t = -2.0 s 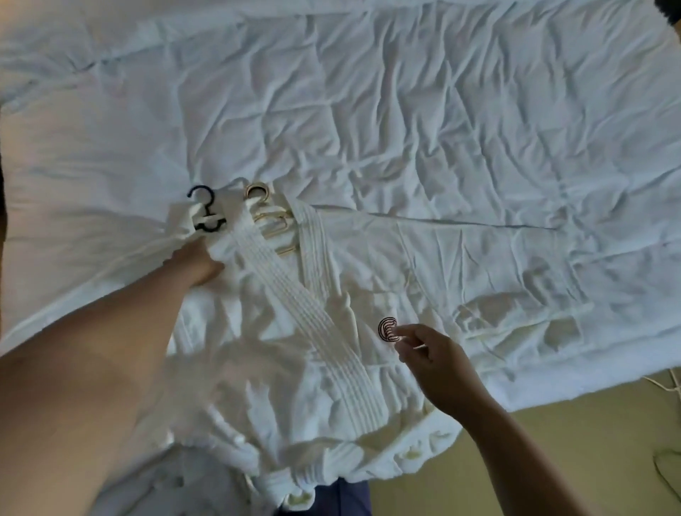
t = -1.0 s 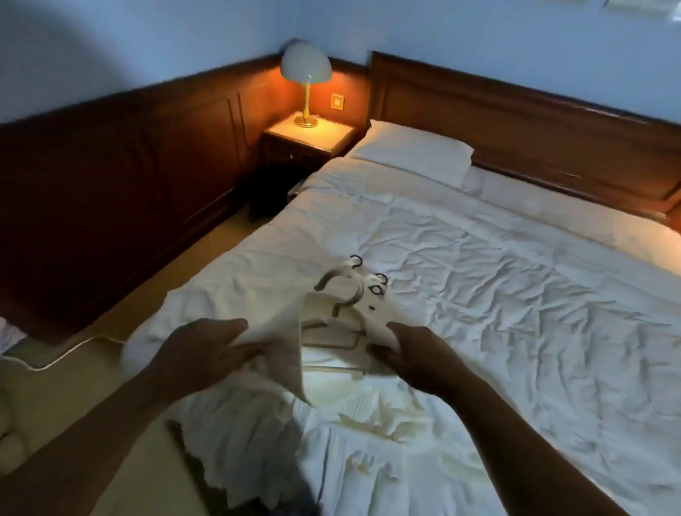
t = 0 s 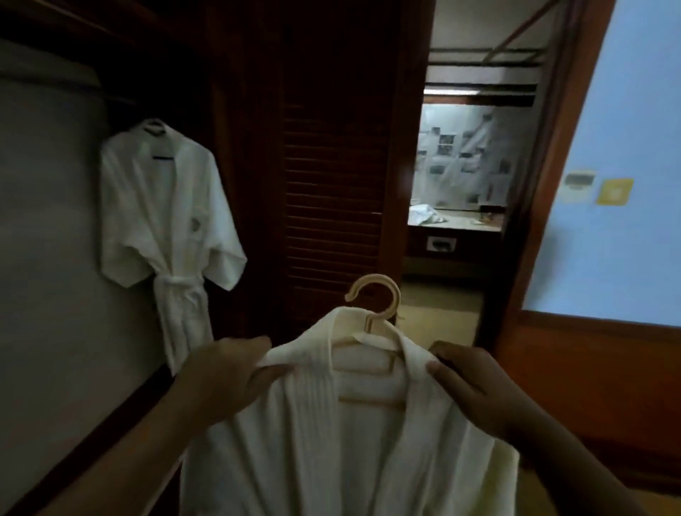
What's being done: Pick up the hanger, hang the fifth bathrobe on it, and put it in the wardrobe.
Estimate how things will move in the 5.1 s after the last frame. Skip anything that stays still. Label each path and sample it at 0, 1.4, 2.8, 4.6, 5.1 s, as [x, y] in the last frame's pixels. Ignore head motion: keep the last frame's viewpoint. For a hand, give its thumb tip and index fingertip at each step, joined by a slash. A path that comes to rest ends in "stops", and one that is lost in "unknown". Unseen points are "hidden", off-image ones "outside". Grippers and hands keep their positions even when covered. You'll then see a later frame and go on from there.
white bathrobe on cream hanger: [356, 457] [133, 225] [120, 238] [122, 248] [117, 248]
left hand: [285, 360]/[258, 362] [56, 159]/[21, 167] [104, 289]/[101, 276] [137, 308]/[116, 306] [109, 325]/[105, 330]
right hand: [422, 361]/[423, 380] [155, 157]/[167, 164] [156, 280]/[156, 250] [163, 303]/[166, 306] [171, 311]/[175, 315]

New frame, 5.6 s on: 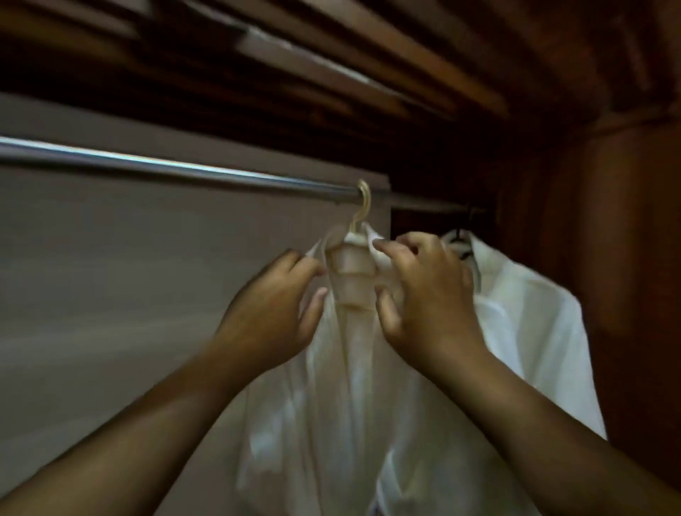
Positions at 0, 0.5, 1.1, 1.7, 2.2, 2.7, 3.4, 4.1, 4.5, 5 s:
white bathrobe on cream hanger: [356, 426] [401, 341] [439, 338] [460, 339] [545, 327] stops
left hand: [323, 289]/[322, 277] [410, 204]/[404, 191] [427, 217]/[410, 191] [439, 211]/[412, 194] outside unknown
right hand: [382, 289]/[383, 246] [437, 278]/[412, 245] [451, 278]/[455, 258] [518, 300]/[524, 299] unknown

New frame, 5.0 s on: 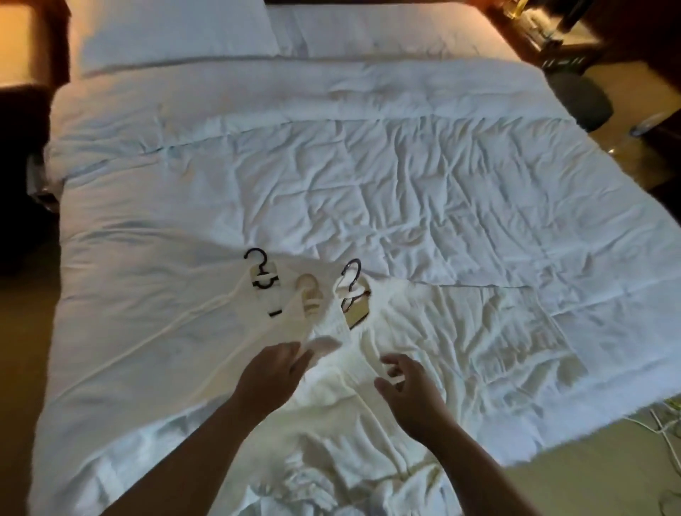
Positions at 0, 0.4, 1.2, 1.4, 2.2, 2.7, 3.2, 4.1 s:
white bathrobe on maroon hanger: [351, 404] outside hidden hidden hidden hidden hidden hidden
left hand: [312, 350]/[295, 369] outside unknown
right hand: [376, 380]/[380, 361] [435, 402]/[429, 350] unknown

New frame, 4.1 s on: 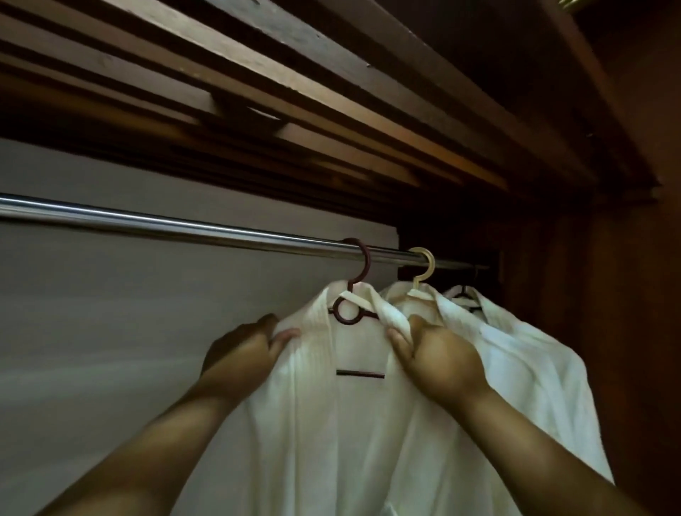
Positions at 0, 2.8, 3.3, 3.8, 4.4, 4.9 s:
white bathrobe on maroon hanger: [356, 447] outside stops
right hand: [393, 329]/[409, 338] outside unknown

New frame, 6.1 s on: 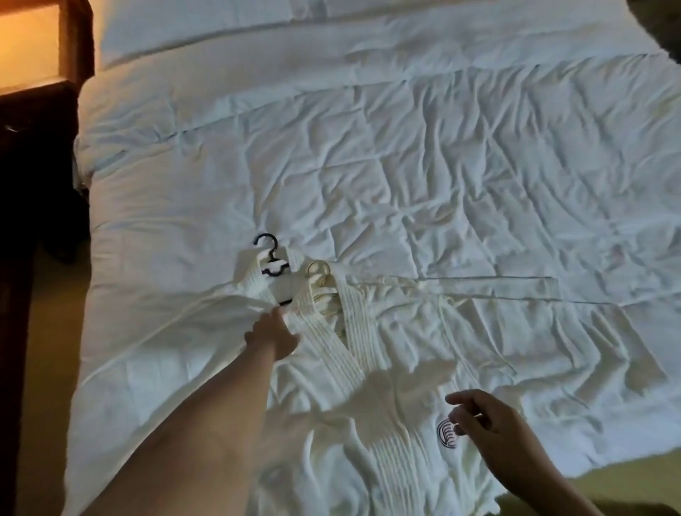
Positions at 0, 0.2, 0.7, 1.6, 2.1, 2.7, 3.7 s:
white bathrobe on cream hanger: [367, 410] [371, 413] outside hidden hidden hidden hidden
left hand: [299, 333]/[278, 309] [306, 336]/[290, 330] outside unknown
right hand: [456, 419]/[446, 412] [470, 427]/[458, 420] outside/[448, 482] unknown

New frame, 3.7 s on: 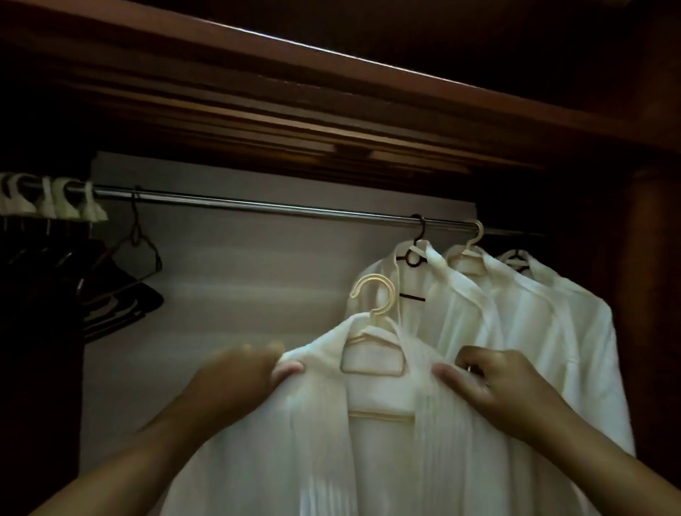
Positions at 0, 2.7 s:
white bathrobe on cream hanger: [367, 468] [363, 411]
left hand: [298, 373]/[274, 369] [313, 512]/[316, 515]
right hand: [443, 366]/[468, 385] outside

